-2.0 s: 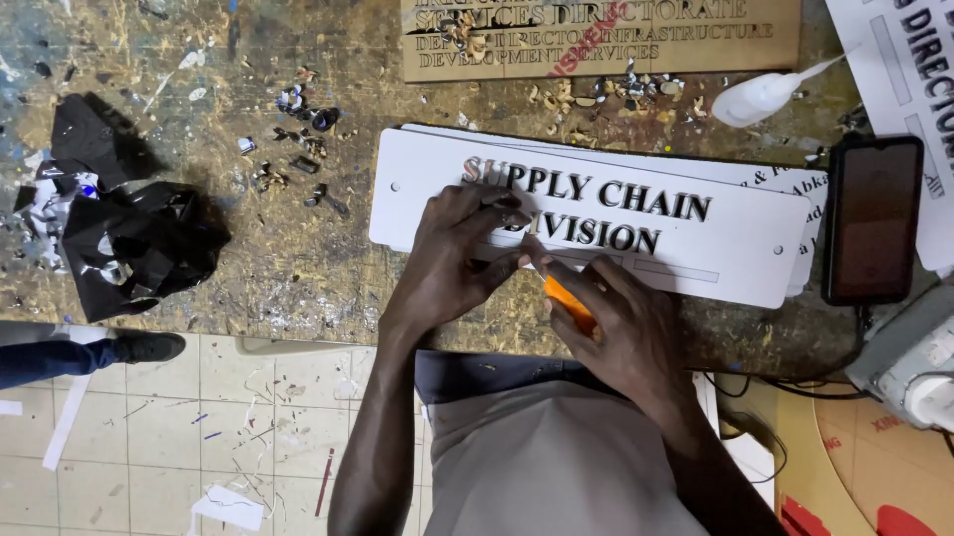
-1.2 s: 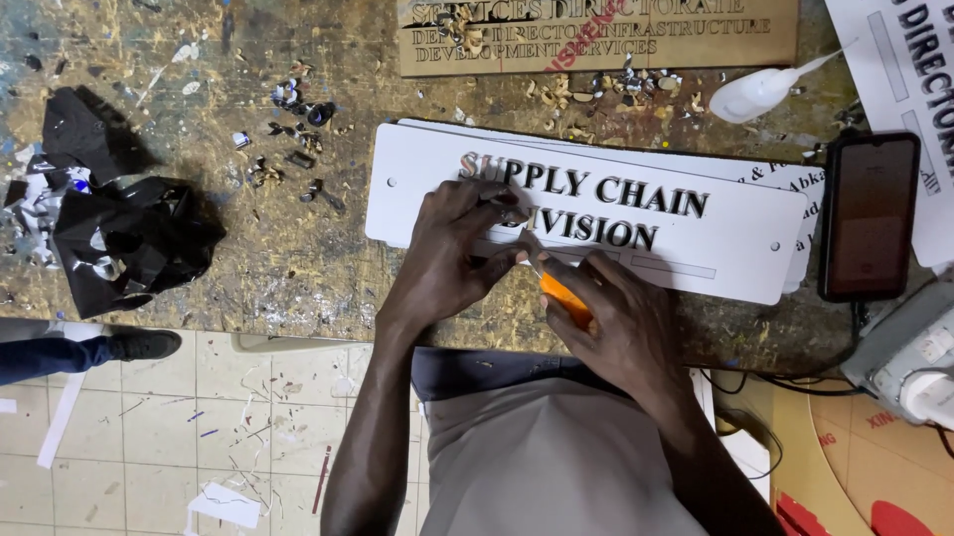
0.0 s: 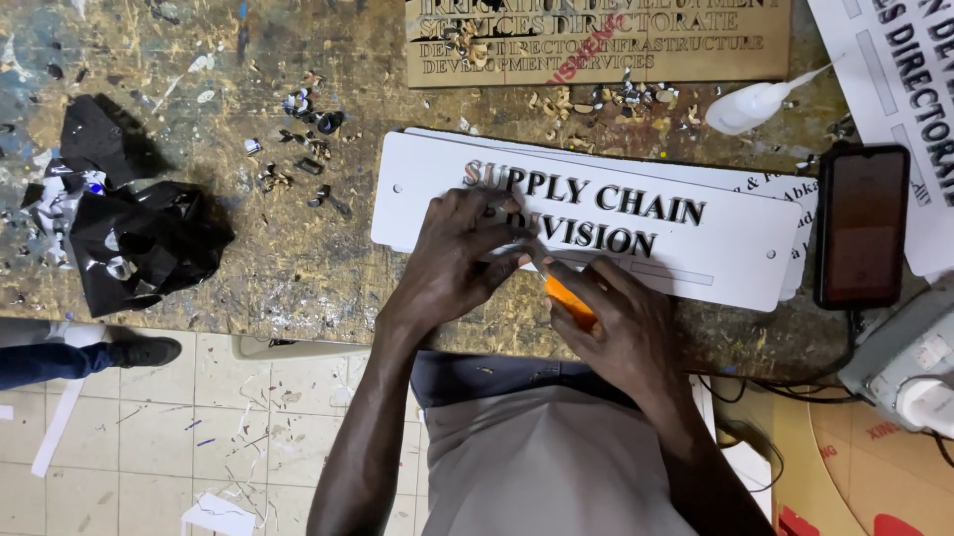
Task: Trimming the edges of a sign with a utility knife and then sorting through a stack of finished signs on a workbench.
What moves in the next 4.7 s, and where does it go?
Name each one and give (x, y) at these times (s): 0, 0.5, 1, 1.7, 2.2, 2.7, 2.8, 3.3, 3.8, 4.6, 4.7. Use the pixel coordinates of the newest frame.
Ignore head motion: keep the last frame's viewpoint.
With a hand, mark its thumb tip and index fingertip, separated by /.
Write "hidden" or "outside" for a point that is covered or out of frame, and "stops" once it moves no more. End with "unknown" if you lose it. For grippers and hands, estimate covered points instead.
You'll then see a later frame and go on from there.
orange utility knife: (571, 301) (575, 295) (597, 292) (612, 291) (620, 295) (618, 295) (619, 294) (622, 257) (551, 270) stops
left hand: (525, 259)/(532, 240) (516, 255)/(528, 241) (525, 242)/(534, 225) (530, 194)/(535, 190) (553, 112)/(566, 111) (495, 117)/(499, 113) (473, 123)/(481, 117) (474, 192)/(485, 187) (483, 216)/(493, 191) (497, 222)/(511, 201) (496, 223)/(512, 208)
right hand: (557, 306)/(551, 271) (568, 304)/(560, 271) (578, 295)/(572, 253) (590, 286)/(584, 241) (599, 284)/(595, 242) (600, 287)/(596, 243) (601, 284)/(594, 243) (605, 260)/(600, 217) (534, 272)/(528, 237) stops

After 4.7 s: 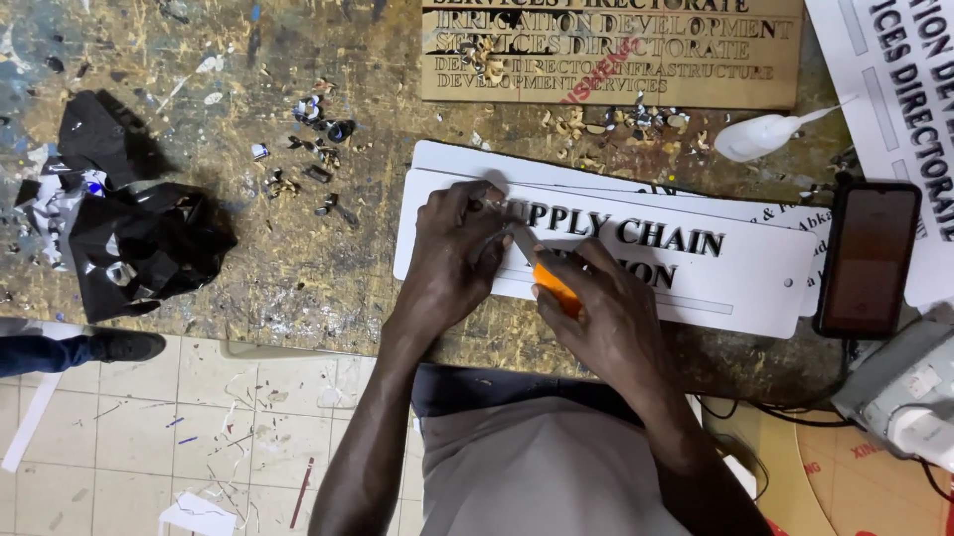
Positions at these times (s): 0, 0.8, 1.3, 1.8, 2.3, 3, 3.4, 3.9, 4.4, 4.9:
orange utility knife: (556, 289) (596, 250) (603, 241) (569, 310) (555, 329) (551, 323) stops
left hand: (505, 241)/(521, 227) (501, 227)/(540, 192) (507, 185)/(528, 144) (487, 238)/(506, 225) (489, 247)/(501, 236) (490, 251)/(506, 234) (492, 256)/(521, 230) (483, 248)/(507, 221) (488, 255)/(510, 229) (488, 258)/(516, 226)
right hand: (542, 294)/(539, 263) (580, 252)/(583, 217) (586, 247)/(588, 211) (548, 288)/(540, 249) stops

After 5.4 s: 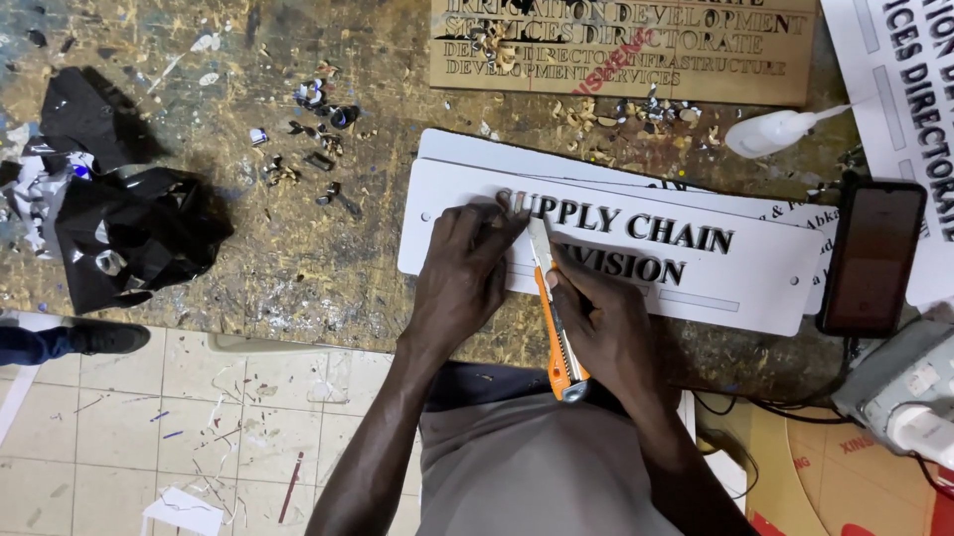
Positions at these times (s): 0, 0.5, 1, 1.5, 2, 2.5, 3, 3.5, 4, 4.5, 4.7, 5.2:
orange utility knife: (556, 320) (559, 314) (569, 303) (572, 305) (575, 304) (578, 300) (634, 300) (674, 223) (570, 121) (576, 98) (555, 98) (548, 102)
left hand: (499, 252)/(531, 217) (498, 242)/(530, 213) (507, 219)/(526, 196) (511, 209)/(518, 208) (514, 168)/(522, 168) (508, 162)/(531, 150) (494, 171)/(500, 165) (500, 195)/(513, 183) stops
right hand: (557, 284)/(553, 241) (562, 263)/(552, 223) (571, 256)/(559, 215) (575, 257)/(561, 216) (580, 255)/(566, 217) (595, 264)/(594, 211) (639, 273)/(620, 220) (599, 234)/(585, 205) (509, 147)/(559, 205) (513, 124)/(569, 195) (503, 135)/(551, 195) (502, 139)/(552, 191)

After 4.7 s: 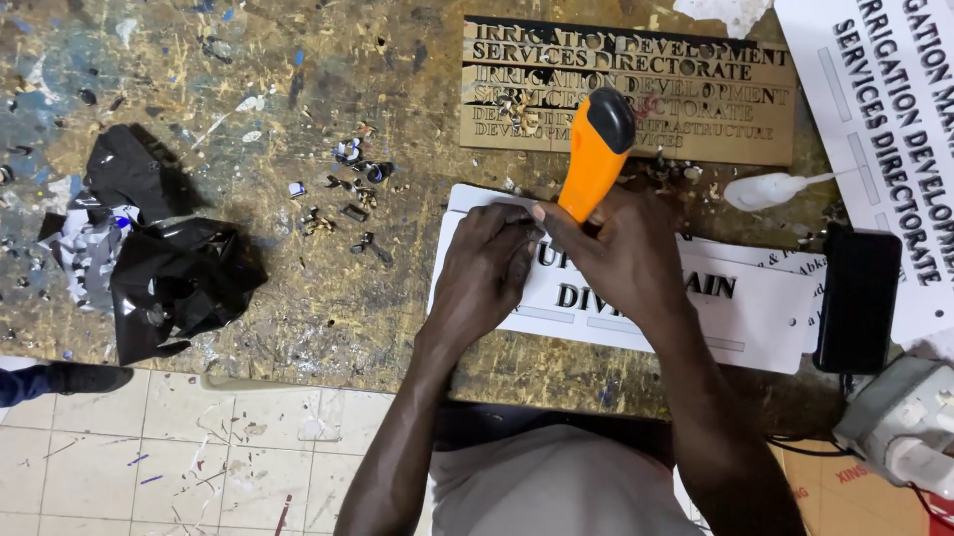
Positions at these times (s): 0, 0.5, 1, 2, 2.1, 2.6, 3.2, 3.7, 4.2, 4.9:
orange utility knife: (590, 167) (583, 169) (574, 168) (576, 161) (583, 151) (572, 161) (577, 151) (653, 169) (699, 200) (630, 299)
left hand: (531, 244)/(540, 238) (531, 243)/(541, 237) (529, 245)/(539, 237) (529, 244)/(541, 232) (528, 243)/(541, 231) (530, 243)/(539, 232) (530, 243)/(541, 231) (531, 243)/(545, 224) (535, 243)/(558, 209) (491, 209)/(493, 186)
right hand: (542, 197)/(586, 251) (538, 199)/(587, 248) (540, 199)/(581, 239) (536, 190)/(575, 230) (541, 186)/(578, 229) (537, 193)/(578, 229) (541, 181)/(581, 223) (587, 175)/(598, 187) (627, 200)/(625, 213) (589, 327)/(605, 221)

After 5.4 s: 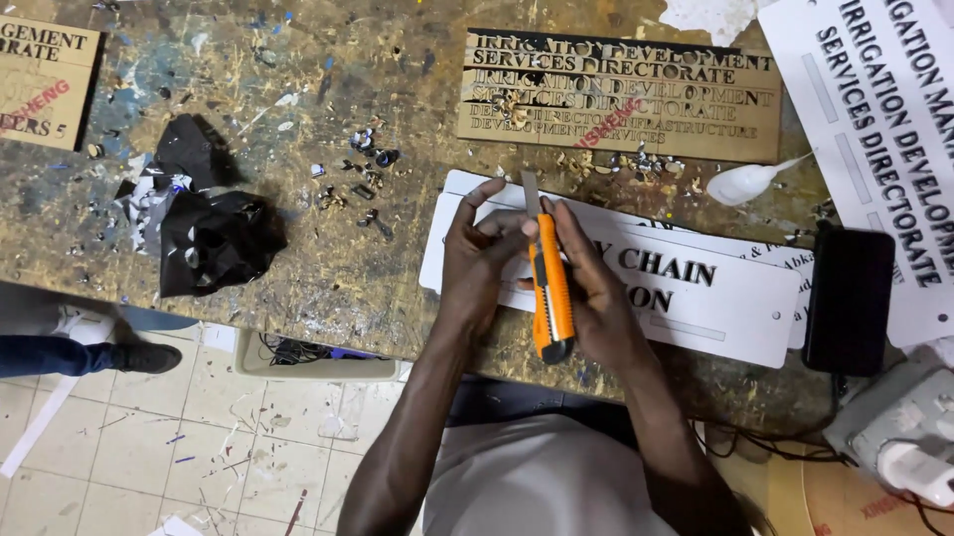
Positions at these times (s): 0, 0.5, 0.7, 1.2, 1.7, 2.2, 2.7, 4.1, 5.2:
orange utility knife: (547, 275) (544, 295) (519, 327) (523, 320) (515, 315) (515, 305) (520, 309) stops
left hand: (535, 226)/(505, 182) (468, 244)/(456, 226) (460, 240)/(456, 230) (492, 231)/(499, 227) (488, 236)/(494, 230) (484, 238)/(498, 226) (474, 243)/(495, 227) (483, 250)/(506, 229) (490, 244)/(512, 236)
right hand: (547, 290)/(564, 209) (536, 315)/(536, 256) (509, 332)/(496, 284) (503, 296)/(503, 260) (494, 295)/(505, 259) (492, 289)/(505, 259) (497, 296)/(508, 271) (500, 297)/(510, 265) (502, 295)/(515, 271)

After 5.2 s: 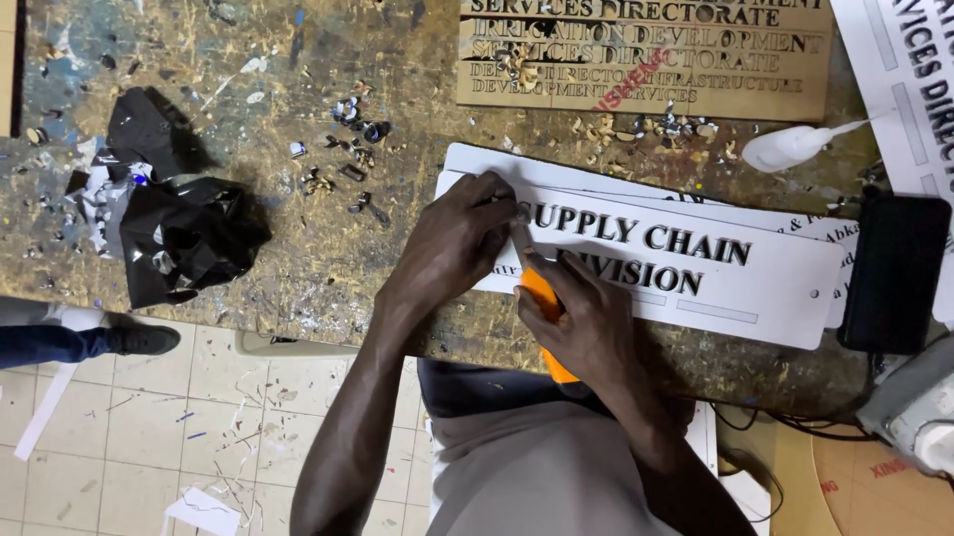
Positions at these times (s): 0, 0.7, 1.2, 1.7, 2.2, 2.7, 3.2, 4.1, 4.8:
orange utility knife: (544, 304) (553, 309) (561, 309) (566, 309) (568, 306) (567, 305) (572, 307) (619, 298) (625, 302)
left hand: (499, 230)/(524, 220) (509, 214)/(517, 212) (505, 215)/(510, 202) (511, 203)/(524, 199) (522, 211)/(528, 211) (529, 206)/(529, 206) (529, 191)/(528, 194) (527, 220)/(526, 210) (519, 221)/(523, 221)
right hand: (516, 288)/(529, 260) (529, 292)/(529, 246) (547, 288)/(552, 242) (557, 281)/(559, 236) (562, 283)/(566, 240) (560, 282)/(563, 237) (563, 281)/(567, 236) (613, 272)/(619, 231) (621, 276)/(624, 233)

